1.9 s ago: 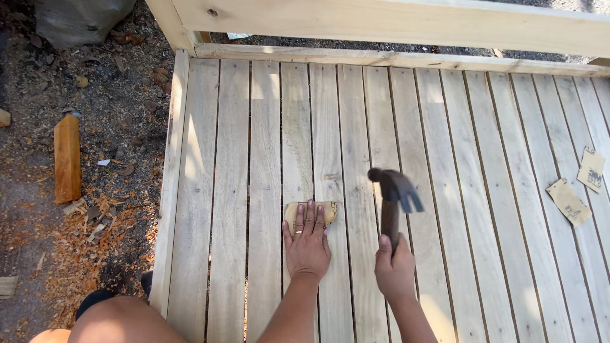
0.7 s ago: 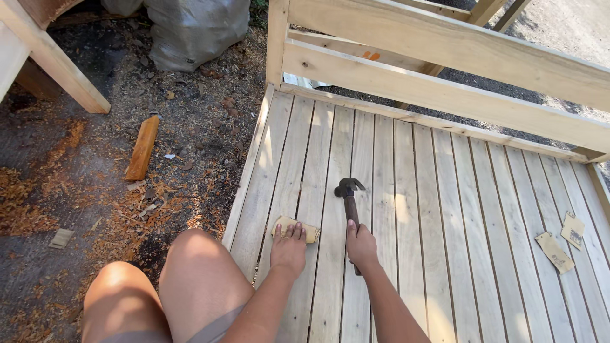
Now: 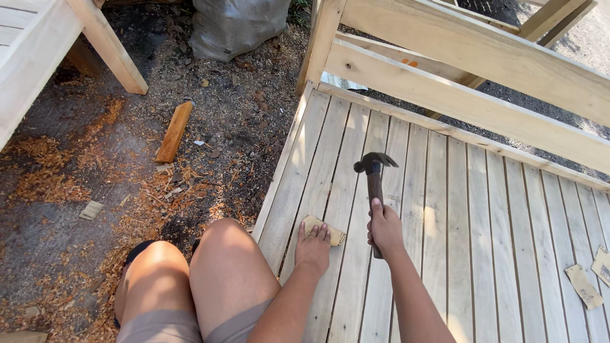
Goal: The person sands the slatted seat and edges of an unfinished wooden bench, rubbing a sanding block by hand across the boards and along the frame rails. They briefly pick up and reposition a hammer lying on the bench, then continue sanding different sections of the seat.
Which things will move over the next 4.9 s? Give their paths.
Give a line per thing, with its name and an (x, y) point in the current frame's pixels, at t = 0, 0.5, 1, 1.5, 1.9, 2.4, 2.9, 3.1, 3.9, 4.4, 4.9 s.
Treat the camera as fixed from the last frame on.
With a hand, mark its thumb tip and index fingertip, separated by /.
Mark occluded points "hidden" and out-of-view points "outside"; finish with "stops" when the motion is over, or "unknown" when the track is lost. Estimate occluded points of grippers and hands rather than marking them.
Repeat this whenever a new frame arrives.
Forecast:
claw hammer with dark wooden handle: (375, 189) (356, 193) (335, 189) (314, 185) (361, 231) (345, 253) (345, 253) (345, 253) (345, 253) (345, 253) (340, 253)
folded tan sandpaper piece: (321, 232) (314, 222) (311, 219) (305, 217) (312, 222) (353, 233) (414, 262) (402, 225) (379, 298) (387, 300) (355, 279)
left hand: (323, 242)/(330, 222) (315, 230)/(316, 212) (315, 230)/(318, 212) (315, 231)/(319, 212) (312, 232)/(317, 213) (363, 252)/(365, 227) (415, 269)/(426, 254) (408, 238)/(413, 221) (381, 322)/(386, 303) (397, 298)/(385, 274) (365, 331)/(371, 286)
right hand: (375, 195)/(368, 215) (354, 198)/(354, 218) (333, 195)/(333, 215) (311, 189)/(317, 204) (354, 247)/(360, 254) (441, 281)/(455, 274) (446, 283)/(467, 278) (441, 288)/(462, 282) stops

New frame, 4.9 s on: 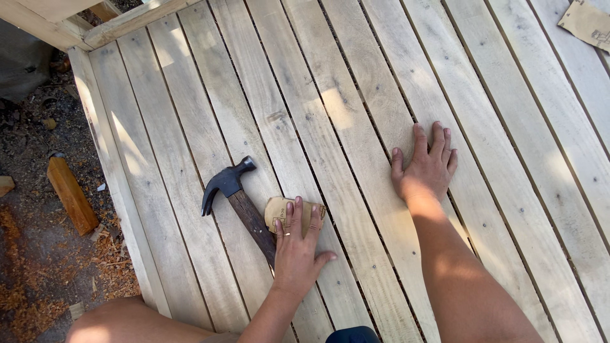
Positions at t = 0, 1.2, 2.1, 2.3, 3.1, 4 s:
claw hammer with dark wooden handle: (246, 211) (238, 199) stops
folded tan sandpaper piece: (294, 213) (330, 211) (335, 182) (356, 190) (365, 202) (348, 204)
left hand: (333, 256)/(315, 207) (334, 233)/(342, 206) (330, 192)/(334, 185) (317, 232)/(296, 189) (327, 250)/(299, 192) (327, 246)/(298, 184)
right hand: (396, 151)/(417, 125) (394, 147)/(417, 120) (344, 193)/(345, 176) (366, 195)/(373, 186) (357, 205)/(379, 190) (340, 194)/(350, 187)

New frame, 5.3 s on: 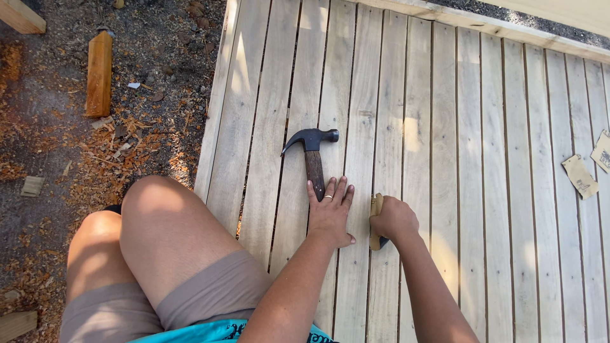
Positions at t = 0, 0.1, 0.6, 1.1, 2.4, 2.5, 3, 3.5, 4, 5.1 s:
folded tan sandpaper piece: (376, 220) (375, 214) (377, 204) (378, 197) (374, 203) (373, 203) (376, 203) (376, 211) (377, 199) (374, 209)
right hand: (375, 219)/(382, 210) (373, 212)/(381, 205) (376, 196)/(382, 191) (372, 205)/(380, 210) (371, 214)/(375, 224) (371, 213)/(375, 226) (372, 210)/(376, 223) (373, 214)/(377, 229) (373, 215)/(376, 229) (370, 213)/(376, 219)

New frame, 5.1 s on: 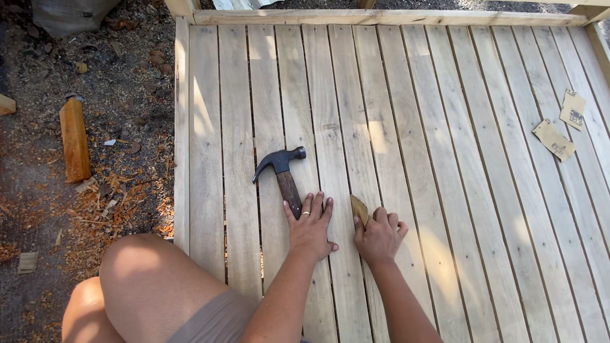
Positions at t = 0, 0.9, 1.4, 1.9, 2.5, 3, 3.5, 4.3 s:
claw hammer with dark wooden handle: (288, 189) (288, 189) (288, 189) (288, 189) (286, 187) (261, 172) (261, 182) (261, 182)
folded tan sandpaper piece: (360, 212) (360, 204) (409, 227) (366, 216) (371, 267) (359, 145) (367, 207) (369, 260)
left hand: (336, 251)/(329, 200) (335, 246)/(329, 197) (334, 249)/(329, 199) (334, 249)/(329, 199) (319, 214)/(316, 183) (289, 192)/(290, 160) (315, 187)/(308, 159) (313, 188)/(308, 162)
right hand: (357, 217)/(364, 222) (356, 217)/(364, 222) (405, 224)/(412, 234) (342, 239)/(362, 208) (349, 292)/(363, 256) (337, 162)/(349, 139) (341, 231)/(360, 199) (355, 243)/(360, 224)

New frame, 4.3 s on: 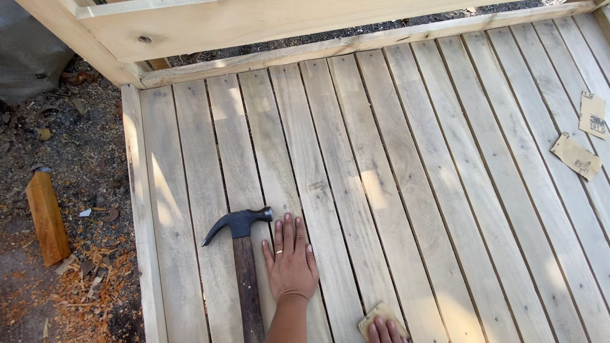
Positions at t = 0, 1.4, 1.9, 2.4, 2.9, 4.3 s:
folded tan sandpaper piece: (382, 325) (317, 90) (341, 132) (335, 112) (337, 115) (358, 209)
right hand: (364, 302)/(366, 280) (288, 112)/(309, 82) (315, 149)/(331, 122) (309, 134)/(328, 107) (308, 139)/(329, 109) (328, 249)/(356, 206)

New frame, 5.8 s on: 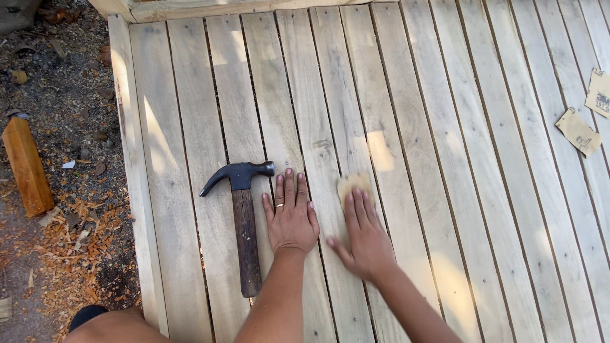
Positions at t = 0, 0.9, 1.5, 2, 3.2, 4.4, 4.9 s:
folded tan sandpaper piece: (356, 191) (364, 193) (367, 247) (354, 153) (387, 247) (351, 68) (361, 103)
left hand: (309, 205)/(299, 173) (309, 199)/(300, 168) (384, 278)/(355, 226) (365, 184)/(353, 148) (392, 262)/(404, 236) (364, 92)/(365, 70) (368, 121)/(372, 101)
right hand: (328, 238)/(354, 194) (336, 227)/(359, 189) (438, 186)/(468, 173) (426, 196)/(455, 183) (423, 195)/(456, 186) (421, 190)/(452, 190) (412, 185)/(439, 170)

